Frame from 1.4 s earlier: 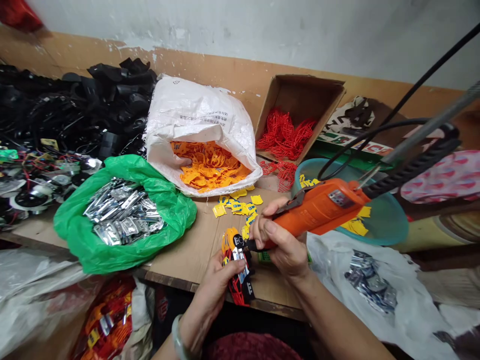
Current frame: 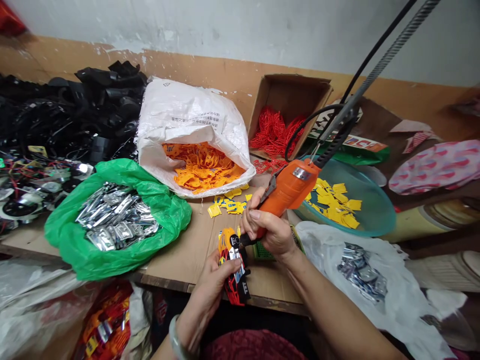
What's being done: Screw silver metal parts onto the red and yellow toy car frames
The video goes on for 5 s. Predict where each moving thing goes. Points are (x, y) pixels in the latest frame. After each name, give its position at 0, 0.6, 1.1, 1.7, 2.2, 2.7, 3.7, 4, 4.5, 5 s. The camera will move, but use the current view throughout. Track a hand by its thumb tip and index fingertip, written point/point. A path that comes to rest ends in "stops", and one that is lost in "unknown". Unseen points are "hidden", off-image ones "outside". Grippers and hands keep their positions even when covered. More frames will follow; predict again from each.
orange electric screwdriver: (283, 197) (320, 201) (334, 213) (319, 210) (342, 203) (328, 212) (315, 213) (324, 210) (313, 209) (313, 208)
assembled toy car with silver trim: (233, 265) (233, 264) (239, 255) (239, 255) (240, 253) (239, 253) (241, 257) (239, 261) stops
left hand: (243, 258)/(237, 254) (242, 259)/(237, 250) (247, 249)/(242, 244) (246, 248)/(241, 244) (246, 246)/(241, 241) (248, 245)/(243, 239) (251, 250)/(245, 242) (247, 253)/(244, 244) stops
right hand: (250, 211)/(254, 205) (278, 207)/(279, 201) (299, 211)/(302, 207) (289, 209)/(293, 206) (302, 205)/(304, 200) (284, 222)/(282, 213) (276, 234)/(273, 225) (282, 218)/(280, 210) (273, 217)/(272, 209) (272, 219)/(271, 211)

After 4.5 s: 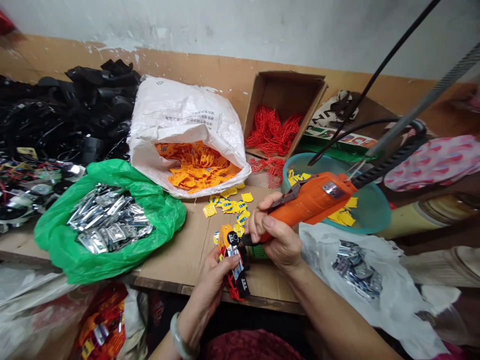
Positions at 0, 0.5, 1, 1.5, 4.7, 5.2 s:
orange electric screwdriver: (304, 207) (303, 207) (306, 208) (306, 216) (306, 155) (306, 155)
right hand: (264, 216)/(264, 208) (263, 218)/(262, 210) (265, 224)/(265, 217) (259, 237)/(262, 229) (251, 166)/(254, 160) unknown

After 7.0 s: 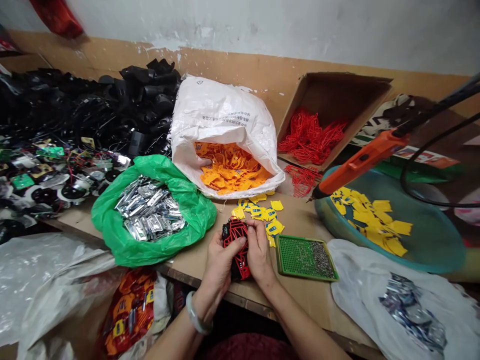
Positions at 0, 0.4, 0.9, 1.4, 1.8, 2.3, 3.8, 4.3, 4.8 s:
black toy car body: (235, 249) (228, 243) (232, 240) (227, 240) (229, 242) (228, 242) (233, 263) (238, 258) (239, 268)
red toy car roll cage: (239, 247) (230, 239) (236, 234) (228, 237) (230, 240) (229, 240) (235, 265) (238, 260) (239, 271)
left hand: (245, 236)/(235, 228) (228, 226)/(226, 225) (217, 219)/(225, 218) (228, 225)/(225, 223) (226, 226)/(227, 224) (228, 227)/(229, 226) (239, 249)/(236, 240) (242, 251)/(241, 244) unknown
right hand: (250, 225)/(246, 224) (234, 265)/(240, 254) (243, 255)/(249, 246) (237, 263)/(239, 250) (237, 263)/(238, 253) (237, 263)/(238, 253) (240, 264)/(240, 251) (230, 181)/(224, 175) (235, 165)/(232, 169)

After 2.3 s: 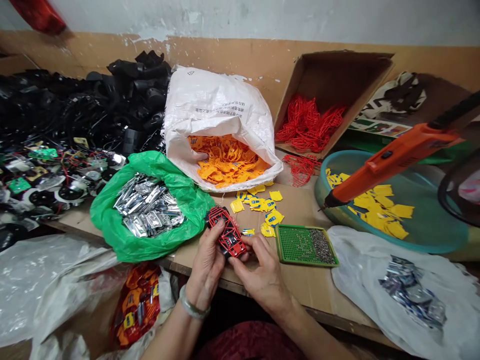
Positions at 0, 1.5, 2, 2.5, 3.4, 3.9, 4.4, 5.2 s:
black toy car body: (227, 234) (233, 253) (237, 249) (239, 259) (242, 279) (247, 276) (248, 273) (260, 285)
red toy car roll cage: (228, 232) (234, 256) (238, 251) (239, 261) (240, 285) (246, 283) (247, 281) hidden
orange-yellow toy car hood: hidden hidden hidden (231, 165) (247, 245) (248, 244) (248, 242) (265, 279)
left hand: (226, 219)/(227, 218) (237, 240)/(235, 232) (241, 242)/(241, 236) unknown
right hand: (236, 254)/(237, 244) (239, 254)/(240, 242) (228, 174)/(221, 168) (231, 157)/(229, 161) (256, 235)/(248, 220) (255, 241)/(244, 227) (252, 238)/(245, 229) (272, 290)/(261, 264)

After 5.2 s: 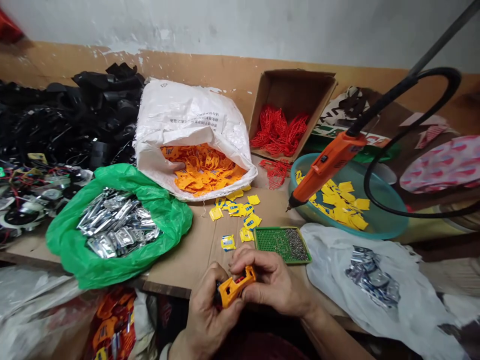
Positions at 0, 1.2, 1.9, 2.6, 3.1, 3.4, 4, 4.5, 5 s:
orange electric screwdriver: (325, 168) (325, 168) (325, 168) (325, 168) (325, 168) (325, 168) (331, 182) (318, 197) (314, 198)
black toy car body: (231, 293) (223, 321) (232, 293) (234, 289) (244, 312) (234, 299) (243, 282) (247, 280) (247, 280)
red toy car roll cage: hidden (208, 336) (216, 290) (218, 294) (230, 323) (228, 309) (244, 288) (248, 284) (247, 284)
orange-yellow toy car hood: (236, 286) (224, 276) (238, 258) (239, 262) (240, 279) (231, 265) (240, 247) (244, 245) (245, 245)
left hand: (241, 294)/(230, 295) (222, 272)/(227, 302) (236, 296)/(231, 253) (242, 305)/(239, 256) (237, 275)/(256, 289) (227, 271)/(231, 268) (243, 250)/(240, 245) (246, 248)/(245, 244) (247, 247)/(246, 245)
right hand: (239, 296)/(231, 272) (225, 282)/(215, 257) (232, 263)/(235, 265) (232, 268)/(231, 267) (239, 277)/(233, 267) (323, 224)/(342, 210) (293, 199)/(300, 192) (283, 198)/(287, 197) (282, 199)/(286, 198)

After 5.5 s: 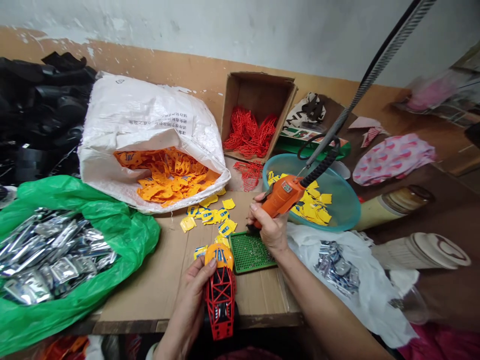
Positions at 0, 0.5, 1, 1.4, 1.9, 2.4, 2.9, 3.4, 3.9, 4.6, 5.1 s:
orange electric screwdriver: (278, 201) (287, 210) (278, 213) (271, 220) (284, 220) (278, 223) (277, 225) (301, 212) (269, 209) (267, 213) (306, 223)
black toy car body: (220, 295) (219, 292) (218, 293) (218, 294) (215, 298) (216, 297) (216, 298) (218, 299) (218, 300) (217, 305) (223, 307)
red toy car roll cage: (221, 300) (219, 298) (219, 299) (218, 301) (216, 305) (217, 304) (217, 304) (218, 307) (218, 309) (217, 314) (223, 315)
orange-yellow toy car hood: (219, 256) (217, 255) (216, 256) (215, 256) (214, 259) (215, 258) (214, 258) (218, 260) (218, 262) (218, 265) (222, 265)
left hand: (219, 258)/(220, 255) (219, 256)/(220, 254) (219, 258)/(219, 252) (219, 257)/(216, 252) (216, 261)/(213, 257) (217, 259)/(213, 256) (217, 259)/(213, 255) (220, 262)/(215, 256) (220, 263)/(216, 256) (221, 265)/(216, 259) (223, 268)/(219, 261)
right hand: (252, 203)/(257, 199) (252, 218)/(254, 209) (242, 225)/(246, 215) (229, 236)/(235, 227) (249, 226)/(253, 219) (247, 228)/(249, 221) (243, 231)/(247, 224) (257, 219)/(260, 211) (233, 221)/(233, 215) (232, 228)/(235, 220) (270, 228)/(273, 220)

